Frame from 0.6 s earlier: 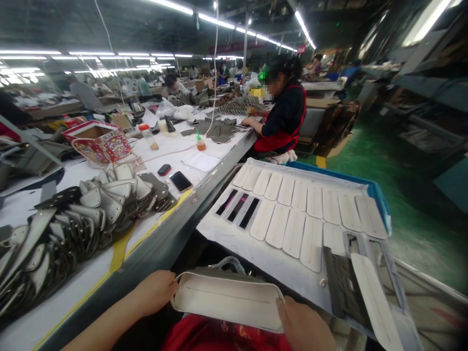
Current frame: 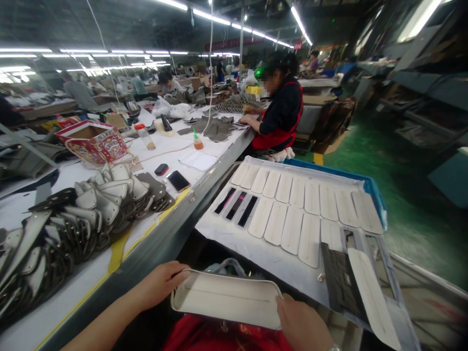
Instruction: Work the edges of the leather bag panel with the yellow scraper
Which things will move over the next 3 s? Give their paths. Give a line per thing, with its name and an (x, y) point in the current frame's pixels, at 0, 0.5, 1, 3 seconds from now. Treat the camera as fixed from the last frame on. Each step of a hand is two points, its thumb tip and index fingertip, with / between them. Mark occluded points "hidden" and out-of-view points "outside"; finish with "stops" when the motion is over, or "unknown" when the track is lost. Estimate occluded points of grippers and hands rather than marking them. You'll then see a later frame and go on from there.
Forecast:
cream and gray leather bag panel: (227, 298) (227, 297) (226, 298) (207, 293)
left hand: (188, 272)/(186, 283) (177, 281)/(172, 297) (181, 282)/(174, 298) (236, 322)/(258, 314)

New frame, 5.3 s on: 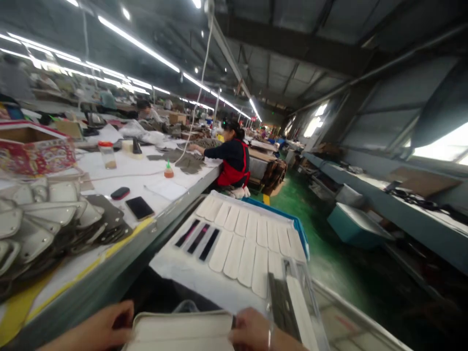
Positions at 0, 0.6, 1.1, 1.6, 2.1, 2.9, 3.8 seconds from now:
cream and gray leather bag panel: (183, 333) outside outside outside outside outside outside
left hand: (142, 334)/(142, 323) (209, 322)/(213, 335) (199, 338)/(214, 325) (166, 333)/(190, 322) (136, 342)/(165, 325) outside/(180, 341) outside
right hand: (230, 340)/(233, 337) (226, 326)/(227, 333) (218, 326)/(213, 326) (206, 322)/(197, 323) (167, 324)/(156, 324) (210, 333)/(205, 312) outside

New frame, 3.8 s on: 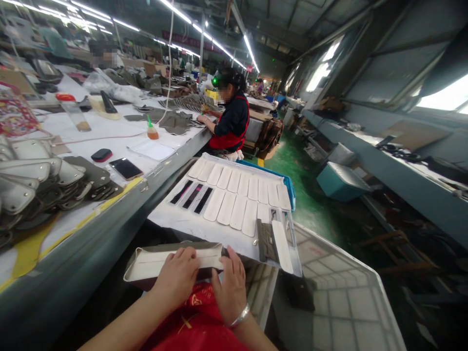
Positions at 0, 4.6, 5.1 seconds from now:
left hand: (196, 266)/(197, 271) (212, 261)/(221, 244) unknown

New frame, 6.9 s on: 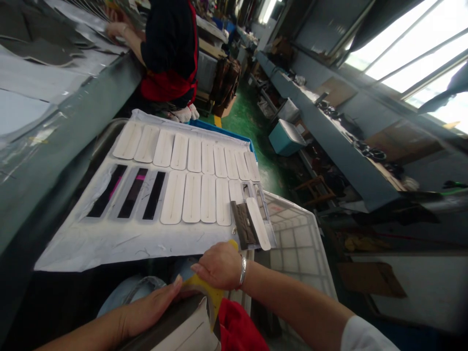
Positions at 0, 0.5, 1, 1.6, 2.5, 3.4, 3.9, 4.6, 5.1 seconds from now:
cream and gray leather bag panel: (172, 333) (175, 339) (172, 340) (175, 339) (183, 348) outside outside outside outside
yellow scraper: (213, 291) (215, 298) (214, 301) (218, 297) (226, 310) (253, 321) (251, 326) (237, 318) (236, 348)
left hand: (187, 278)/(206, 294) (189, 281)/(200, 302) (188, 290)/(193, 313) (192, 289)/(202, 295) (215, 300)/(223, 291) (213, 315)/(212, 305) (204, 309)/(214, 301) (224, 294)/(217, 306) (228, 311)/(222, 322)
right hand: (193, 268)/(208, 271) (194, 272)/(209, 276) (195, 277)/(209, 280) (188, 284)/(204, 279) (203, 289)/(214, 290) (248, 295)/(251, 312) (247, 302)/(255, 322) (235, 298)/(236, 295) (235, 317)/(234, 319)

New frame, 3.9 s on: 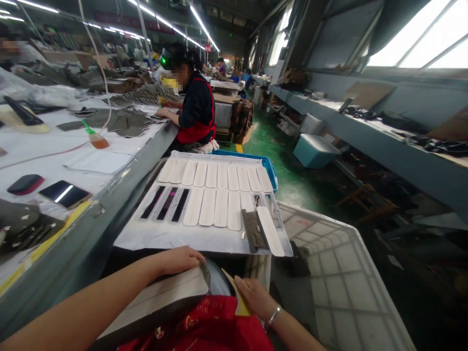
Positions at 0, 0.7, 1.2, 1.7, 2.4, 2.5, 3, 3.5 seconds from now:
yellow scraper: (238, 297) (222, 280) (218, 299) (214, 301) (220, 275) (216, 269) (215, 272) (218, 278)
left hand: (197, 265)/(207, 266) (210, 255)/(208, 269) (211, 265)/(210, 278) (210, 262)/(212, 272) (206, 245)/(208, 265) (201, 239)/(208, 261) (205, 259)/(201, 271) (207, 277)/(209, 254)
right hand: (236, 277)/(244, 296) (219, 262)/(225, 267) (217, 273)/(222, 284) (216, 275)/(220, 286) (211, 255)/(221, 264) (205, 251)/(215, 255) (201, 256)/(211, 259) (208, 258)/(218, 263)

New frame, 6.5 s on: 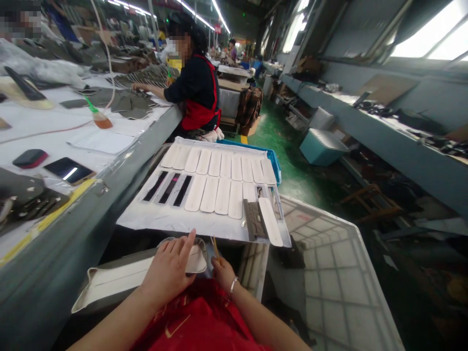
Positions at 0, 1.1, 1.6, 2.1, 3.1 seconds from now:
cream and gray leather bag panel: (135, 277) (134, 270) (132, 271) (124, 276) (133, 275)
yellow scraper: (215, 250) (205, 263) (201, 263) (194, 262) (209, 276)
left hand: (191, 267)/(196, 231) (184, 264)/(195, 230) (175, 270)/(196, 235) (182, 273)/(189, 235) (188, 295)/(194, 237)
right hand: (210, 258)/(208, 264) (208, 272)/(210, 263) (200, 271)/(206, 263) (187, 276)/(194, 270) (206, 288)/(207, 280)

